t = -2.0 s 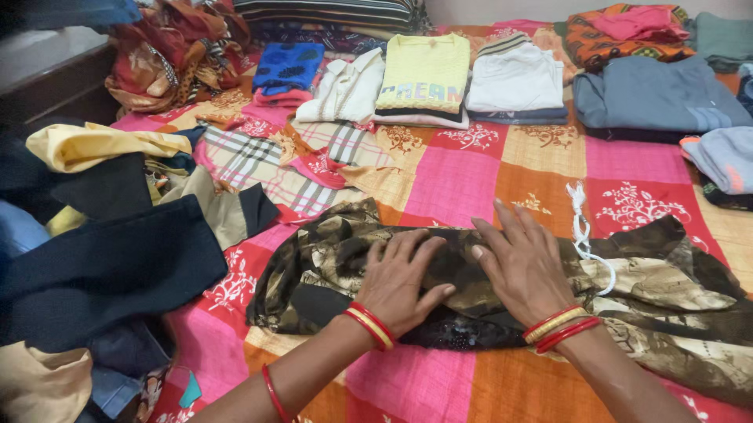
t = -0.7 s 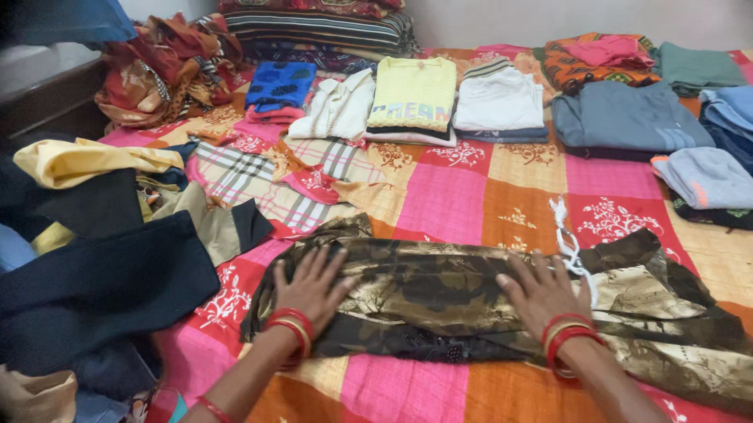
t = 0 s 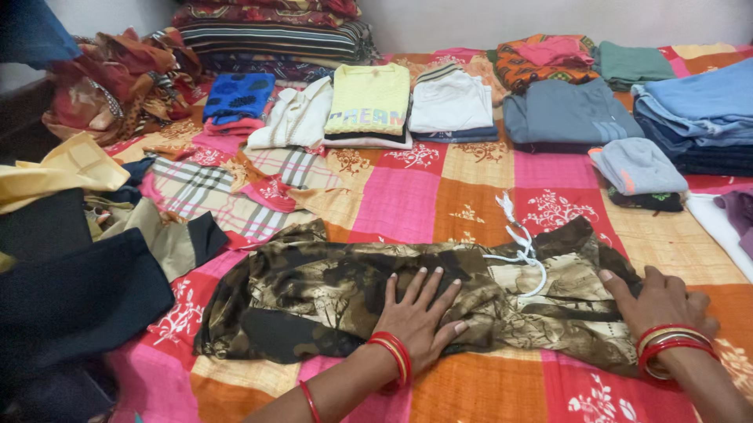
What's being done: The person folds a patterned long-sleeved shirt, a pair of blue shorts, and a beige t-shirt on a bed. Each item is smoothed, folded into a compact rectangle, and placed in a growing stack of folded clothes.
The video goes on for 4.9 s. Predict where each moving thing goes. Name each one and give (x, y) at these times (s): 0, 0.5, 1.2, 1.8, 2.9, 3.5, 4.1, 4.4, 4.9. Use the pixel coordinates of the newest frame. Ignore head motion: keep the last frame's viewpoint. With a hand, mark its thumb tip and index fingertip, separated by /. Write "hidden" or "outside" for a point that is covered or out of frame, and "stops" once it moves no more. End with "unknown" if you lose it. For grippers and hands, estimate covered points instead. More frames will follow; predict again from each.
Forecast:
brown camouflage-patterned shirt: (429, 296) (400, 293) (349, 296) (321, 302) (325, 309) (383, 248) (414, 270) (414, 275) (409, 270)
left hand: (466, 321)/(459, 274) (451, 256)/(456, 254) (217, 241)/(288, 242) (247, 294)/(254, 259) (321, 402)/(326, 318) (311, 301)/(323, 266) (381, 288)/(383, 274) (378, 296)/(348, 262) (371, 315)/(364, 305)
right hand: (600, 274)/(647, 267) (547, 275)/(564, 253) (280, 284)/(304, 242) (352, 308)/(351, 258) (428, 288)/(443, 285) (434, 189)/(414, 181) (468, 237)/(458, 234) (454, 290)/(475, 272) (440, 339)/(423, 319)

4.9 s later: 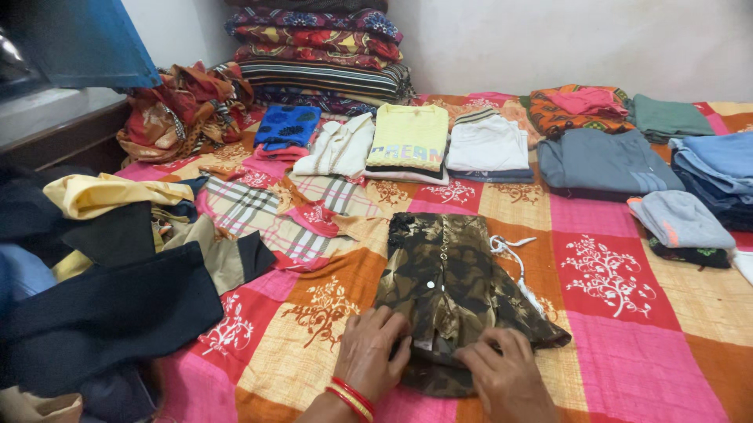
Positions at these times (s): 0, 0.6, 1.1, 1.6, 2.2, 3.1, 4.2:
brown camouflage-patterned shirt: (449, 300) (450, 296) (449, 281) (450, 298) (432, 303) (453, 262) (386, 188)
left hand: (411, 341)/(405, 330) (480, 410)/(474, 316) (447, 297)/(449, 286) (445, 309)/(438, 271) (413, 292)/(391, 265) (397, 311)/(390, 293) (350, 190)/(355, 160)
right hand: (476, 373)/(460, 351) (524, 338)/(537, 307) (472, 365)/(464, 346) (497, 304)/(500, 287) (479, 316)/(468, 291) (414, 314)/(414, 311) (415, 170)/(420, 163)

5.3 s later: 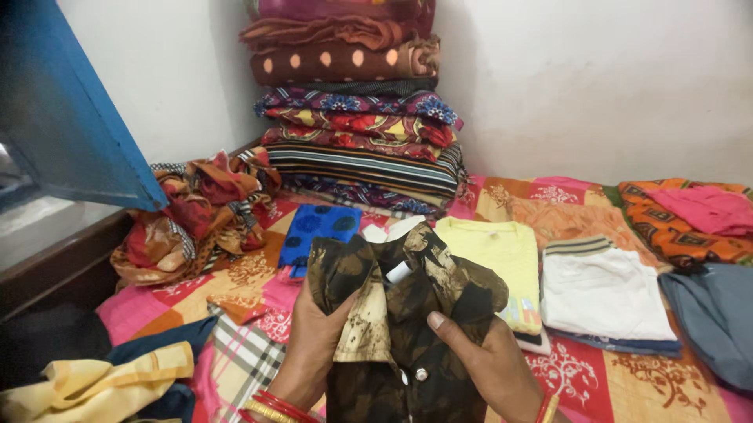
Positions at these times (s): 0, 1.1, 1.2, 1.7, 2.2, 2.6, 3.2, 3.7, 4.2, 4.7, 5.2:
brown camouflage-patterned shirt: (402, 335) (386, 287) (387, 278) (392, 286) (389, 284) (393, 270) (381, 283) stops
left hand: (364, 292)/(347, 262) (373, 238)/(349, 234) (372, 256)/(342, 233) (369, 299)/(347, 259) (397, 291)/(379, 262) (380, 319)/(364, 282) (360, 384)/(339, 341) (363, 375)/(343, 338) outside outside outside
right hand: (441, 321)/(440, 311) (411, 259)/(435, 243) (403, 273)/(430, 239) (417, 293)/(415, 257) (383, 268)/(389, 246) (374, 299)/(376, 271) (369, 406)/(364, 362) (376, 393)/(366, 357) (368, 367)/(357, 342) outside outside

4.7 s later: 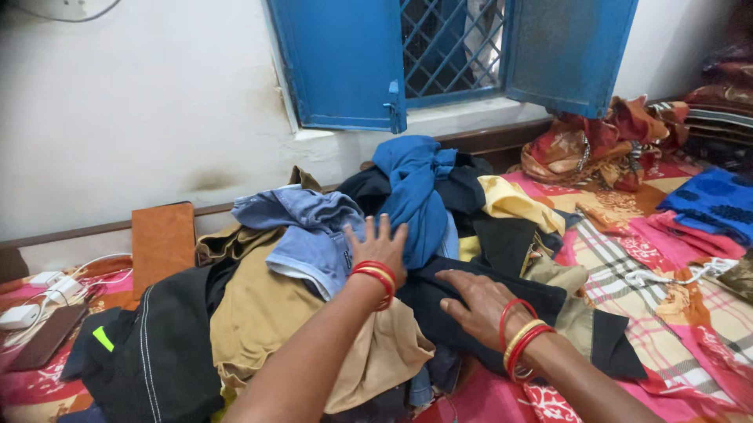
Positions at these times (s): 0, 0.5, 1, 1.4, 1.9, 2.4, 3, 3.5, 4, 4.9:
blue denim shorts: (308, 233) (306, 213) (532, 331) outside outside outside outside outside outside outside
left hand: (399, 271)/(402, 224) (338, 220)/(327, 214) (546, 250)/(527, 209) (641, 288)/(646, 266) outside outside outside outside outside (656, 401)/(615, 391)
right hand: (445, 302)/(442, 273) (418, 289)/(418, 257) (560, 252)/(539, 230) outside outside outside unknown

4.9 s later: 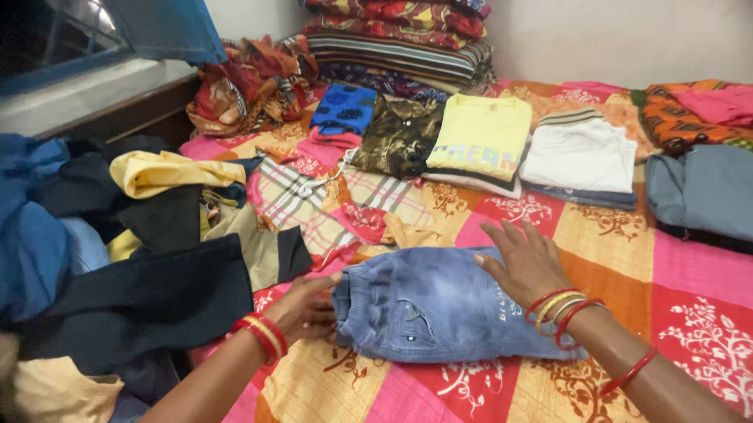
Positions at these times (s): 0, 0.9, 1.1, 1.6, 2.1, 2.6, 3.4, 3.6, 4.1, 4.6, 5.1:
blue denim shorts: (453, 303) (445, 295) (447, 301) (446, 307) (445, 305) (451, 306) (456, 299) (467, 237) (465, 334) (462, 327) (465, 326)
left hand: (332, 281)/(324, 288) (361, 284)/(342, 256) (369, 283)/(366, 243) (420, 304)/(412, 272) (364, 300)/(316, 285) (358, 287)/(341, 285) (361, 275)/(361, 265) (347, 263)/(346, 233) (380, 280)/(390, 277) (428, 323)/(423, 284) (423, 323)/(418, 283)
right hand: (477, 262)/(486, 224) (517, 276)/(538, 264) (507, 274)/(530, 236) (473, 296)/(471, 262) (519, 291)/(543, 297) (531, 300)/(537, 290) (542, 278)/(533, 286) (581, 266)/(574, 245) (532, 282)/(523, 280) (513, 298)/(511, 260) (532, 284)/(548, 274)

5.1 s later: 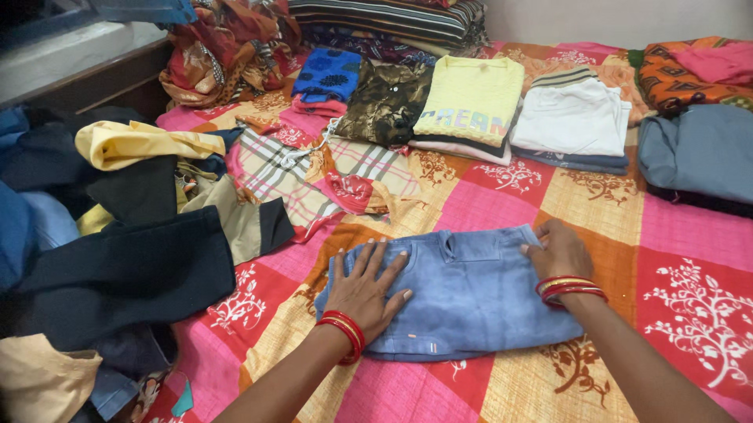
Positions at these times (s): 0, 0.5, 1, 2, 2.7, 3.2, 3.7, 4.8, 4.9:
blue denim shorts: (453, 294) (450, 296) (457, 288) (403, 272) (400, 300) (398, 288) (376, 237) (599, 133) (602, 111)
left hand: (409, 292)/(404, 251) (413, 291)/(405, 249) (404, 267)/(400, 246) (379, 246)/(372, 244) (390, 282)/(382, 241) (363, 289)/(305, 271) (308, 213)/(362, 245) (561, 107)/(552, 107) (555, 89)/(514, 80)
right hand: (522, 251)/(539, 241) (441, 285)/(446, 244) (530, 264)/(568, 249) (384, 273)/(380, 261) (392, 294)/(391, 254) (435, 283)/(440, 279) (410, 265)/(405, 230) (648, 115)/(664, 84) (652, 93)/(693, 44)

